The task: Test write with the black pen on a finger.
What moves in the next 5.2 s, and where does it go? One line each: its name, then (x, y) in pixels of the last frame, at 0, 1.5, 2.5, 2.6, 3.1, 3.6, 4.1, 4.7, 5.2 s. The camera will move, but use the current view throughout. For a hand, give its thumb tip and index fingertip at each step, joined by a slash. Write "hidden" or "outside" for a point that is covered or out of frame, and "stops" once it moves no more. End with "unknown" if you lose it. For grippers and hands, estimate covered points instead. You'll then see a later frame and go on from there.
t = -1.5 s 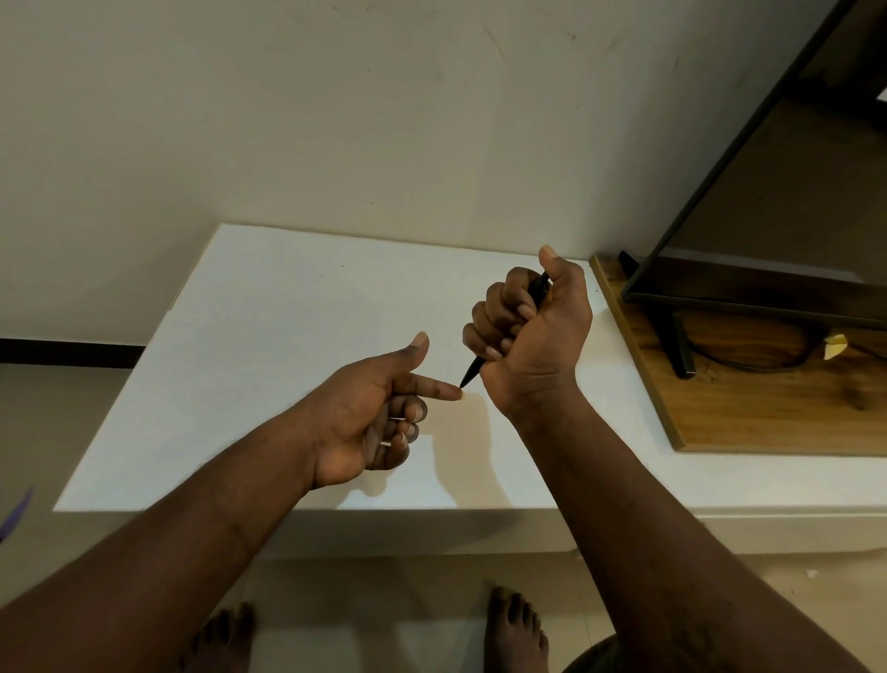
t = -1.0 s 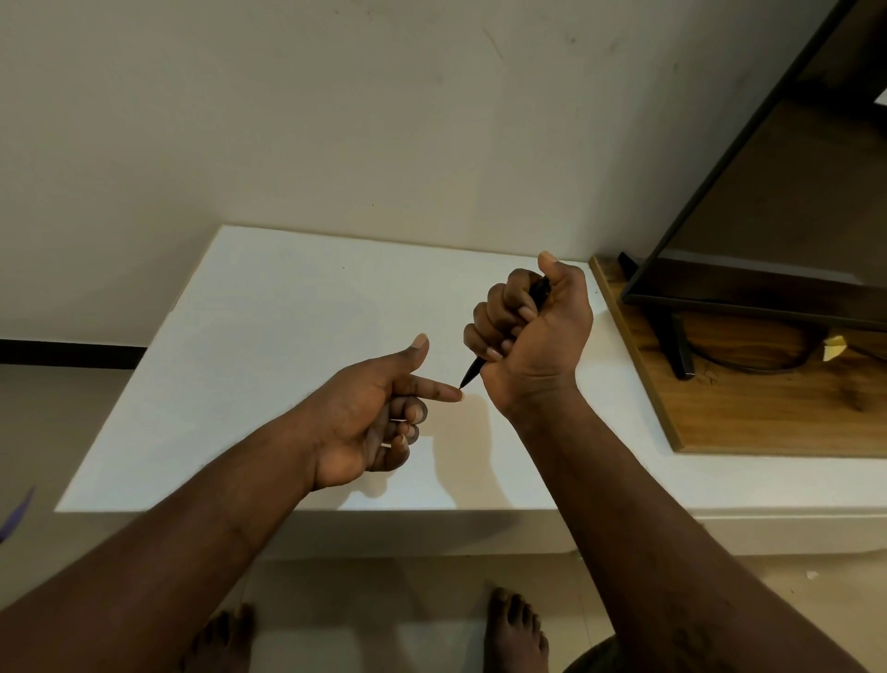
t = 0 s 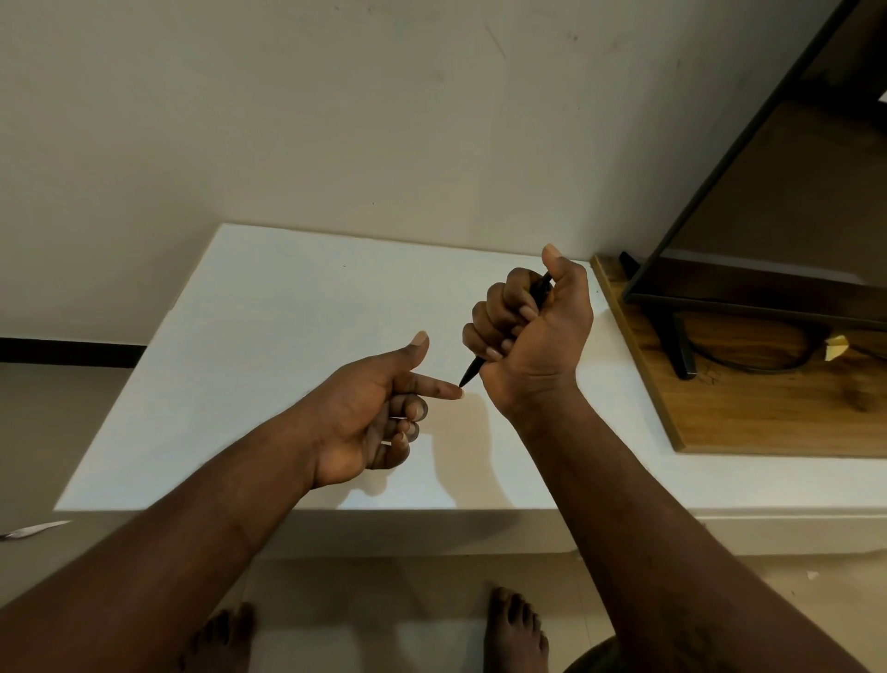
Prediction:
left hand: (429, 340)/(455, 397) (427, 336)/(453, 395) (428, 339)/(455, 399) (428, 340)/(454, 398) (428, 342)/(453, 398) (433, 366)/(452, 398) (433, 359)/(454, 398) stops
right hand: (536, 262)/(531, 322) (543, 267)/(536, 315) (543, 257)/(538, 316) (540, 253)/(534, 317) (512, 252)/(516, 317) (507, 252)/(513, 314) (526, 251)/(527, 311) (532, 251)/(532, 312) (535, 251)/(532, 311)

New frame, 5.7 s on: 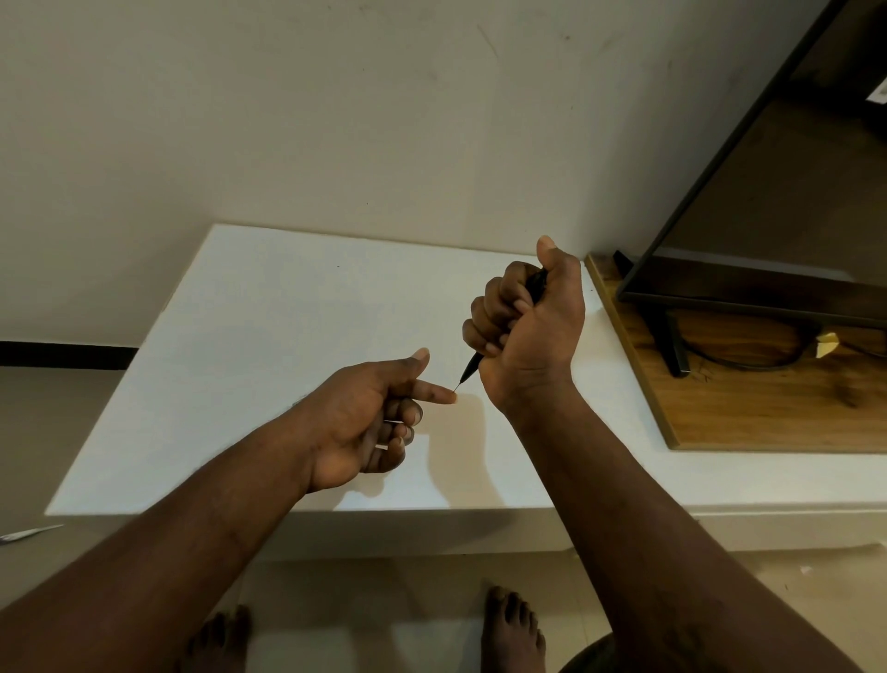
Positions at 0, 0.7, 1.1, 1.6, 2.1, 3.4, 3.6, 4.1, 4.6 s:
black pen: (503, 326) (505, 326) (516, 329) (521, 332) (520, 332) (526, 333) (525, 334) stops
left hand: (429, 356)/(450, 400) (428, 356)/(449, 402) (429, 360)/(447, 402) (428, 363)/(447, 402) (431, 375)/(443, 385) (451, 392)/(438, 398) (454, 398)/(438, 403) stops
right hand: (533, 253)/(524, 312) (536, 256)/(527, 312) (556, 260)/(543, 316) (560, 275)/(551, 318) (561, 275)/(551, 316) (572, 274)/(554, 315) (566, 276)/(554, 316) (554, 280)/(548, 317) (552, 279)/(547, 315)

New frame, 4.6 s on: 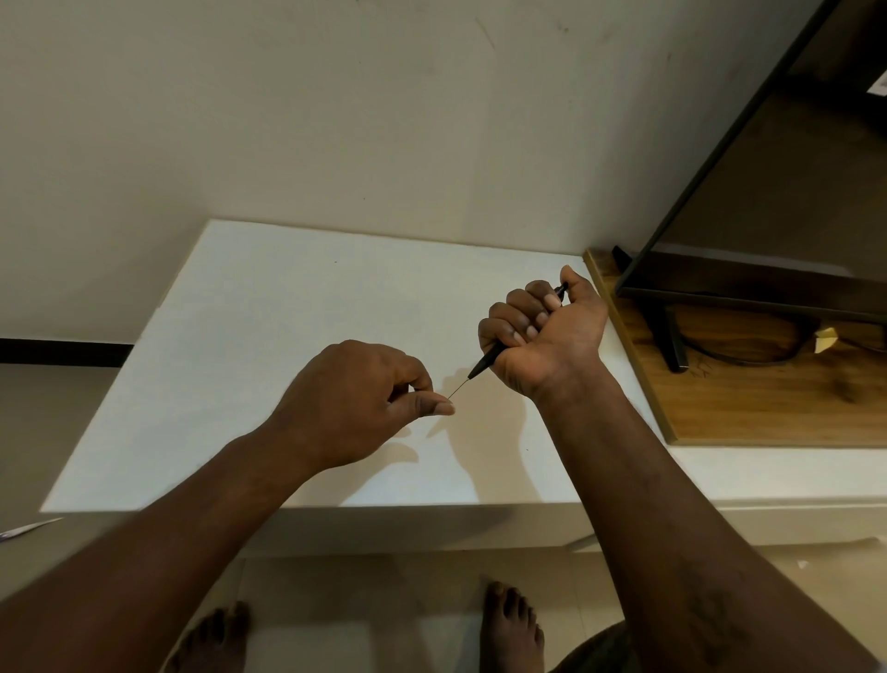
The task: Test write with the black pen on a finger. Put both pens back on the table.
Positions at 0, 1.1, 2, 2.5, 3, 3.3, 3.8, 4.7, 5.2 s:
black pen: (518, 330) (520, 330) (508, 335) (492, 340) (473, 327) (428, 310) (427, 362) (427, 380) (422, 381)
teal pen: (307, 392) (307, 392) (307, 392) (307, 392) (307, 392) (307, 392) (307, 392) (317, 372) (337, 371)
left hand: (457, 398)/(434, 398) (458, 396)/(431, 397) (456, 393)/(430, 394) (455, 393)/(430, 392) (446, 379)/(409, 386) (420, 364)/(395, 372) (335, 359)/(328, 338) (366, 363)/(341, 356) (377, 359)/(353, 353)
right hand: (551, 274)/(546, 310) (548, 279)/(550, 308) (535, 282)/(535, 314) (518, 286)/(520, 320) (503, 283)/(462, 298) (431, 314)/(403, 322) (421, 362)/(435, 378) (426, 382)/(448, 386) (422, 382)/(447, 391)

